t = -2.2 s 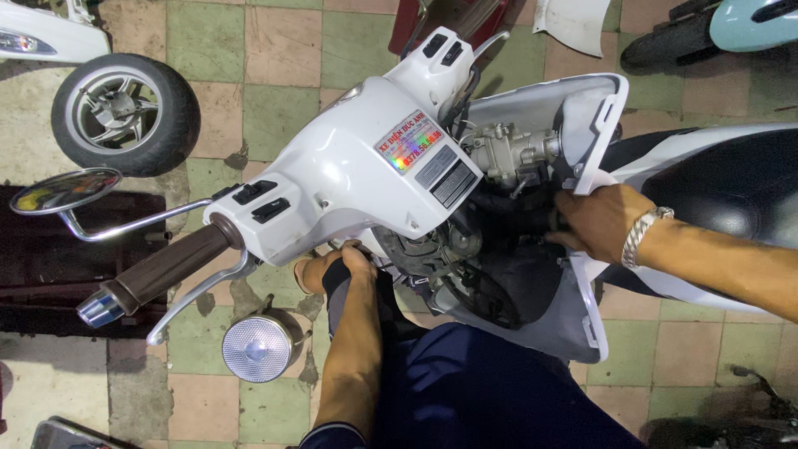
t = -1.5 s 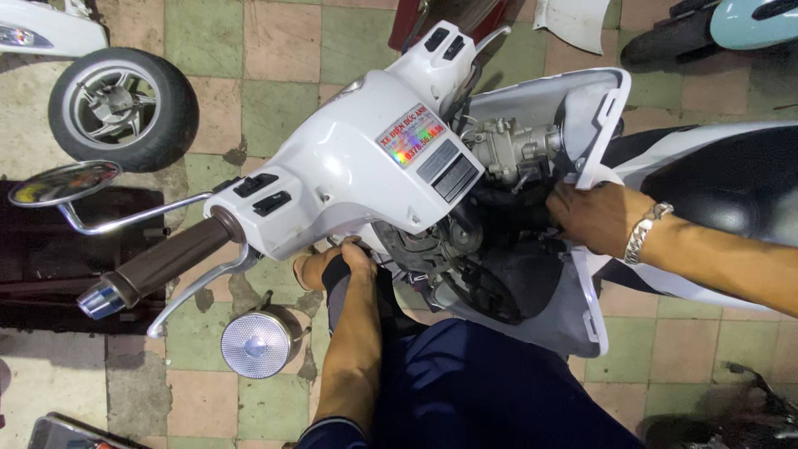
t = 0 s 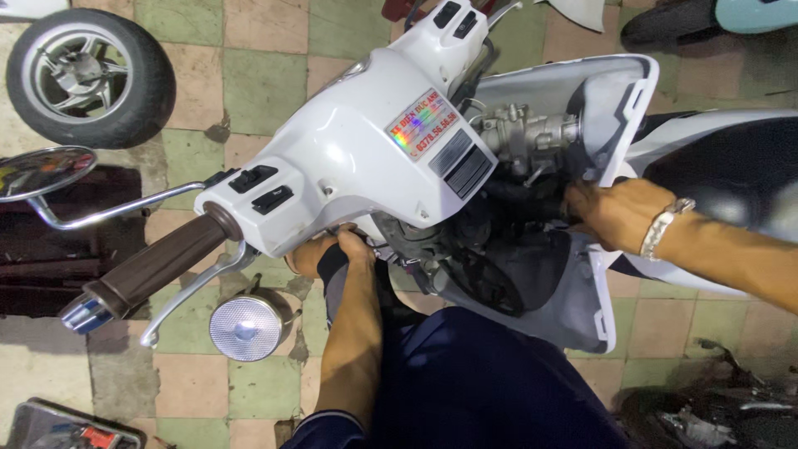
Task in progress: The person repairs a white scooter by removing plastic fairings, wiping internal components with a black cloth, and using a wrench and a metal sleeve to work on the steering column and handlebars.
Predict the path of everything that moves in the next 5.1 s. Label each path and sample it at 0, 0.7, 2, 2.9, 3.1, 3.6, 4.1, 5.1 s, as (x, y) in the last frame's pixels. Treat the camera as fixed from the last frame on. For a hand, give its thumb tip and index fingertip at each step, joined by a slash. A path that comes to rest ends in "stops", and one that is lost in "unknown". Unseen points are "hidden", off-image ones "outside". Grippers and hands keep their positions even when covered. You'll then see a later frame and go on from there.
black cloth: hidden hidden hidden (502, 381) (502, 381) (502, 381) (502, 381) (468, 337)
left hand: (353, 224)/(354, 229) (349, 222)/(354, 218) (350, 223)/(353, 225) (391, 309)/(397, 292) (412, 385)/(422, 359) outside outside (472, 336)/(459, 361)
right hand: (585, 234)/(582, 198) (577, 221)/(574, 190) (578, 229)/(584, 197) outside/(740, 224) outside/(673, 345) (617, 380)/(569, 409) (546, 381)/(525, 403) (475, 327)/(470, 326)

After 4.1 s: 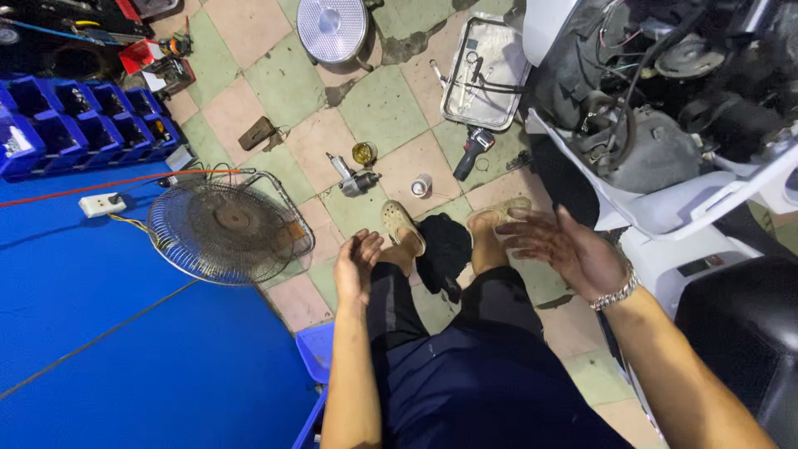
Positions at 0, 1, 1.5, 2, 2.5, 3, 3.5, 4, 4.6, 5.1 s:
black cloth: (443, 253) (438, 230) (434, 223) (315, 252) (264, 236) (189, 251) (191, 261) (199, 270) (216, 274) (221, 270)
metal floor fan: (227, 229) (227, 229) (227, 229) (227, 229) (227, 229) (227, 229) (227, 229) (207, 250) (200, 250) (192, 250)
left hand: (348, 238)/(364, 229) (439, 234)/(410, 235) (410, 227)/(394, 211) (286, 263)/(297, 226) (255, 235)/(266, 238) (190, 259)/(212, 245) (180, 242)/(156, 266) (168, 283)/(139, 273) (165, 287)/(136, 273) (171, 284)/(140, 273)
right hand: (562, 204)/(511, 213) (467, 214)/(460, 215) (460, 195)/(461, 192) (368, 222)/(369, 214) (300, 241)/(311, 230) (192, 261)/(216, 260) (176, 268)/(216, 253) (187, 282)/(221, 270) (203, 282)/(234, 272) (212, 277)/(242, 269)

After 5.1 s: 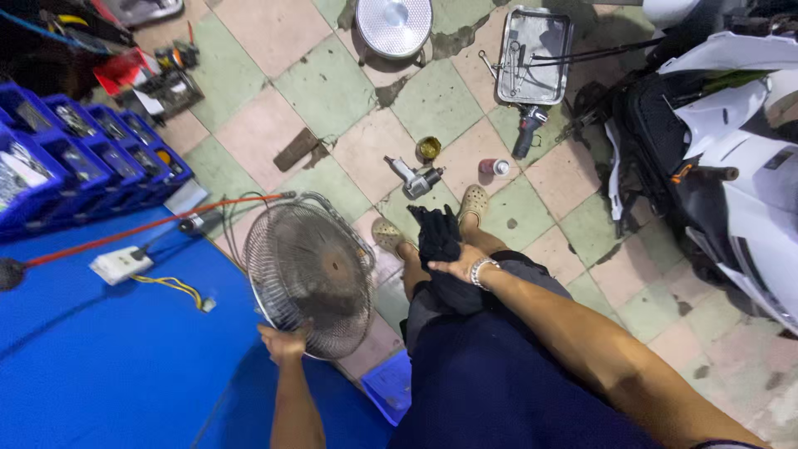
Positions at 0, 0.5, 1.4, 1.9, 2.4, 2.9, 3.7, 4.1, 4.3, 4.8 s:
black cloth: (445, 256) (478, 180) (582, 102) (527, 59) (489, 50) (485, 31) (488, 49) (510, 74) (528, 105) (588, 174)
metal floor fan: (309, 277) (471, 280) (471, 280) (471, 280) (471, 280) (471, 280) (471, 280) (471, 280) (471, 280) hidden
left hand: (313, 319)/(258, 321) (500, 160)/(481, 154) (687, 83)/(681, 59) outside/(628, 9) (569, 22)/(558, 30) (547, 20)/(531, 27) (561, 42)/(541, 46) (595, 55)/(576, 66) (625, 94)/(600, 103) (674, 163)/(656, 155)
right hand: (432, 269)/(443, 257) (523, 178)/(517, 173) (649, 90)/(593, 101) (580, 29)/(583, 56) (531, 56)/(533, 59) (546, 40)/(530, 49) (531, 54)/(518, 74) (567, 74)/(552, 87) (603, 104)/(594, 121) (654, 185)/(658, 183)

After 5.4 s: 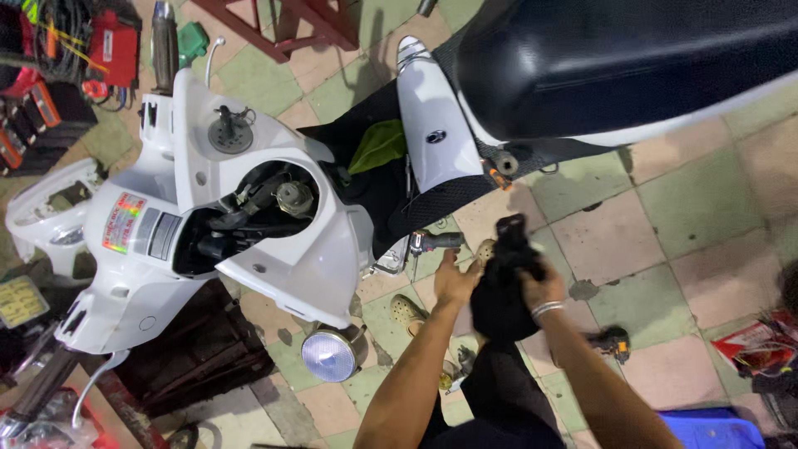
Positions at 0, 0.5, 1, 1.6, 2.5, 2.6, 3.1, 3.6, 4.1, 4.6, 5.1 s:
black cloth: (506, 281) (543, 206) stops
metal sleeve: (426, 6) (426, 6) (426, 6) (426, 6) (454, 3) (447, 15) outside outside (228, 182) (244, 234) (278, 217)
left hand: (478, 259)/(462, 253) (429, 240)/(435, 237) (438, 67)/(446, 63) (448, 9)/outside (472, 28)/(461, 16) (470, 28)/(459, 17) outside outside (194, 344)/(181, 330) (247, 355)/(245, 345) (298, 322)/(295, 308)
right hand: (518, 268)/(532, 255) (490, 232)/(496, 215) outside outside (533, 10)/outside (535, 1)/outside outside outside (248, 199)/(216, 151) (276, 236)/(244, 224) (259, 215)/(277, 186)

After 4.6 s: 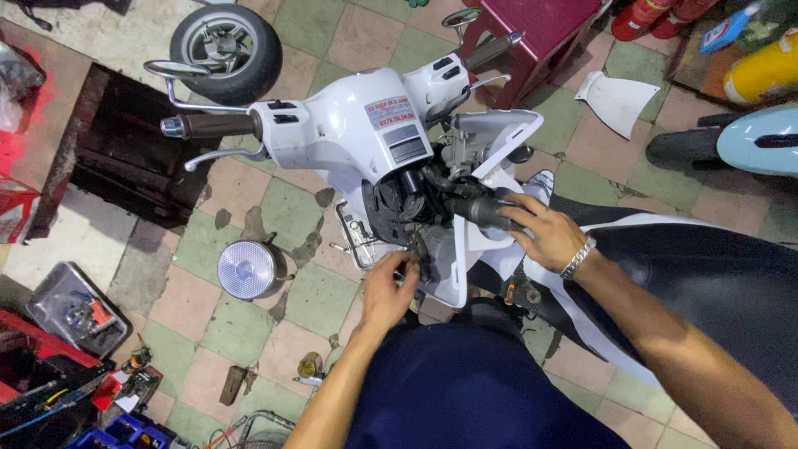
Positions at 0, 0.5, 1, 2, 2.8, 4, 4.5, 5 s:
metal sleeve: (489, 213) (491, 216) (494, 215) (492, 217) (489, 215) (444, 331) (207, 323) (128, 188)
left hand: (415, 267)/(412, 258) (436, 275)/(437, 264) (434, 283)/(434, 272) (434, 288)/(433, 276) (435, 292)/(433, 280) (360, 324)/(361, 319) (211, 340)/(214, 304) (144, 190)/(145, 197)
right hand: (509, 235)/(501, 212) (496, 210)/(508, 203) (508, 235)/(520, 212) (513, 246)/(507, 207) (500, 238)/(510, 207) (446, 347)/(455, 363) (221, 328)/(250, 317) (202, 198)/(217, 194)

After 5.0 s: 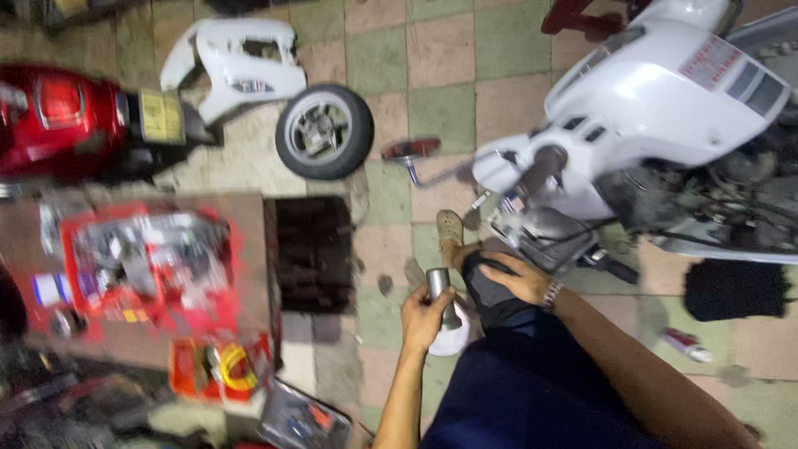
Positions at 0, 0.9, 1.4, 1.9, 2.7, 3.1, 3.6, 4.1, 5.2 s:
metal sleeve: (441, 296) (443, 144) (471, 156) hidden hidden hidden hidden hidden hidden
left hand: (453, 290)/(444, 296) (444, 150)/(440, 148) (466, 160)/(467, 148) (563, 153)/(574, 136) (551, 164)/(562, 148) (544, 171)/(553, 165) (550, 172)/(557, 168) (550, 173)/(557, 170) (540, 174)/(541, 175)
right hand: (489, 272)/(481, 261) (495, 226)/(505, 228) (543, 201)/(557, 209) (549, 187)/(560, 194) (563, 202)/(567, 205) (558, 196)/(562, 201) (569, 203)/(564, 201) (571, 205)/(567, 203) (564, 202)/(570, 215)

